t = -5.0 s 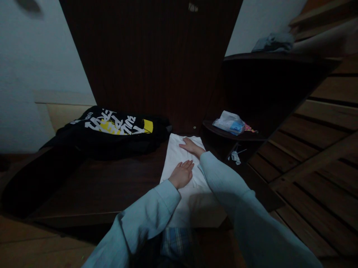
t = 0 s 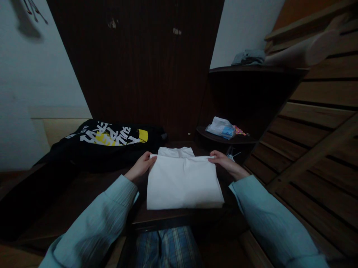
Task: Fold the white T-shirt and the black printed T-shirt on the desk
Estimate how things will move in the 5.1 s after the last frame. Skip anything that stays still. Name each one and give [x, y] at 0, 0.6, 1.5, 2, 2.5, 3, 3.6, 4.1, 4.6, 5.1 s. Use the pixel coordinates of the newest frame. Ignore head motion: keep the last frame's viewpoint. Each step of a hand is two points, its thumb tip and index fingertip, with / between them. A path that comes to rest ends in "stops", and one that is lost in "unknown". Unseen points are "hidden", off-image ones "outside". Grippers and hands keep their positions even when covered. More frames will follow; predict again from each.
white T-shirt: [183, 180] [181, 175] [182, 174] [181, 176] [181, 174] [181, 174] [181, 174] [180, 175] [181, 165] [180, 167]
left hand: [158, 156]/[154, 158] [155, 172]/[152, 170] [158, 164]/[152, 164] [156, 188]/[156, 181] [157, 190]/[156, 190] [155, 188]/[158, 187] [154, 179]/[156, 180] [158, 158]/[155, 160] [156, 143]/[156, 143] [160, 157]/[159, 152]
right hand: [207, 160]/[210, 158] [206, 172]/[207, 171] [203, 162]/[205, 164] [200, 164]/[203, 168] [200, 164]/[203, 168] [200, 164]/[203, 167] [201, 162]/[202, 167] [199, 156]/[199, 160] [202, 143]/[201, 143] [196, 155]/[195, 153]

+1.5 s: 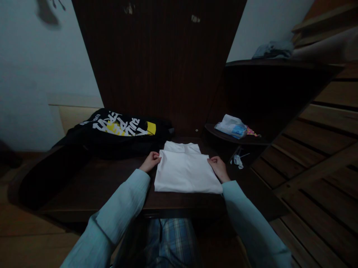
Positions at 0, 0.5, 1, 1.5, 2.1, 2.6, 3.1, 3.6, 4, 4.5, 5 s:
white T-shirt: [186, 169] [186, 171] [186, 169] [186, 169] [186, 169] [185, 170] [187, 160] [184, 163] [184, 162] stops
left hand: [164, 158]/[158, 157] [161, 179]/[161, 174] [162, 182]/[161, 182] [160, 180]/[163, 179] [159, 171]/[162, 172] [164, 151]/[161, 154] [164, 136]/[163, 137] [166, 151]/[165, 146] [165, 151]/[162, 144] [164, 160]/[165, 160] [163, 164]/[165, 161]
right hand: [208, 160]/[211, 162] [205, 161]/[209, 166] [205, 161]/[208, 165] [206, 161]/[208, 165] [206, 160]/[208, 164] [205, 153]/[205, 157] [210, 140]/[208, 141] [203, 153]/[202, 150] [203, 152]/[205, 148] [208, 163]/[207, 161] [197, 167]/[198, 159]

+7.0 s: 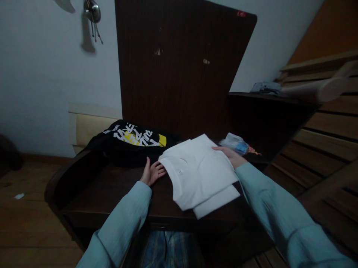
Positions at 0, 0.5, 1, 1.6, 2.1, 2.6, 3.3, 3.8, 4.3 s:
white T-shirt: [199, 173] [201, 184] [197, 186] [195, 173] stops
left hand: [150, 157]/[165, 161] [169, 169]/[167, 163] [177, 183]/[179, 182] [172, 176]/[177, 169] [172, 172]/[175, 171] [172, 172]/[175, 172] [175, 180]/[177, 179] [175, 180]/[180, 181] [179, 175]/[179, 178]
right hand: [211, 152]/[208, 155] [218, 179]/[221, 180] [221, 204]/[216, 204] [191, 185]/[191, 179] [175, 165]/[180, 165] [182, 160]/[181, 163] [181, 160]/[179, 164] [213, 167]/[210, 166] [215, 177]/[212, 177]

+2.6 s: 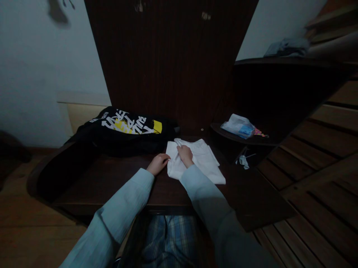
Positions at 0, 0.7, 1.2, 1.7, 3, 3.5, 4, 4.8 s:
white T-shirt: [195, 161] [195, 160] [193, 161] [193, 161] [194, 161] [193, 162] [192, 163] [194, 152]
left hand: [168, 160]/[171, 160] [171, 168]/[173, 167] [171, 168]/[176, 169] [175, 163]/[176, 166] [188, 152]/[196, 159] unknown
right hand: [179, 147]/[178, 150] [178, 147]/[176, 151] [212, 153]/[209, 152] [215, 163]/[211, 163] unknown

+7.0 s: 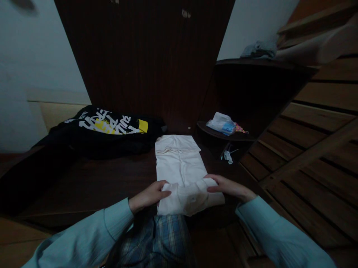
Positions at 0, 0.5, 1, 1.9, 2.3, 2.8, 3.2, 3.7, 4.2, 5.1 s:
left hand: [173, 193]/[171, 193] [163, 179]/[165, 172] [174, 170]/[174, 162] [160, 152]/[160, 152] [161, 141]/[163, 142] [169, 157]/[171, 152] [172, 154]/[175, 152] [177, 159]/[180, 158] [180, 164]/[182, 162] [176, 164]/[176, 165]
right hand: [207, 191]/[203, 185] [208, 180]/[206, 174] [193, 163]/[190, 158] [199, 150]/[197, 149] [203, 143]/[201, 142] [198, 155]/[195, 154] [197, 154]/[192, 153] [196, 157]/[192, 157] [197, 162]/[193, 161] [191, 163]/[188, 164]

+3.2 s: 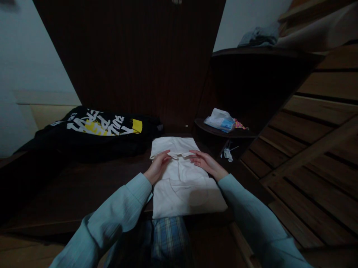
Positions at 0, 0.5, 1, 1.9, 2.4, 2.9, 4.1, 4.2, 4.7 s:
left hand: [168, 155]/[171, 152] [173, 159]/[176, 158] [176, 165]/[178, 163] [172, 165]/[173, 165] [170, 160]/[171, 160] [170, 165]/[170, 166] [181, 167]/[183, 166] [181, 167]/[183, 165] [179, 165]/[181, 164]
right hand: [194, 153]/[189, 153] [193, 157]/[189, 157] [194, 162]/[190, 161] [189, 163]/[185, 164] [191, 160]/[188, 161] [190, 164]/[187, 165] [200, 158]/[198, 156] [203, 164]/[200, 160] [201, 161]/[201, 163]

